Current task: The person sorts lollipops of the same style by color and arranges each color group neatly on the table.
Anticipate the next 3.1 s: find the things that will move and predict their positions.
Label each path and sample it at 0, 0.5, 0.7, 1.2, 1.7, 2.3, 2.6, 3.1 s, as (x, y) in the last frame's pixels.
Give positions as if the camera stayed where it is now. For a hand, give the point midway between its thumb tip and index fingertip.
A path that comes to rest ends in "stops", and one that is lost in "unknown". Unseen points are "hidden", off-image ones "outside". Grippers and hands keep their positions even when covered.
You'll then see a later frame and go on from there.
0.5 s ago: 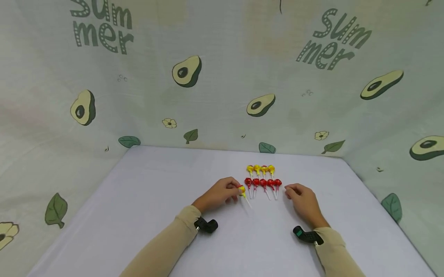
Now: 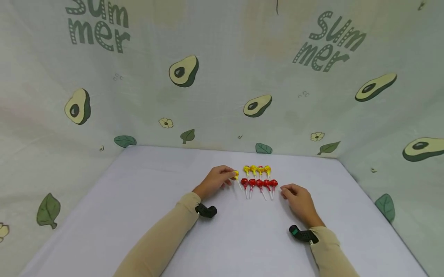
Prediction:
yellow lollipop: (237, 177) (237, 172) (237, 171) (237, 167) (239, 166) (242, 169) stops
left hand: (236, 174) (238, 170) (238, 169) (238, 165) (239, 162) (241, 165) stops

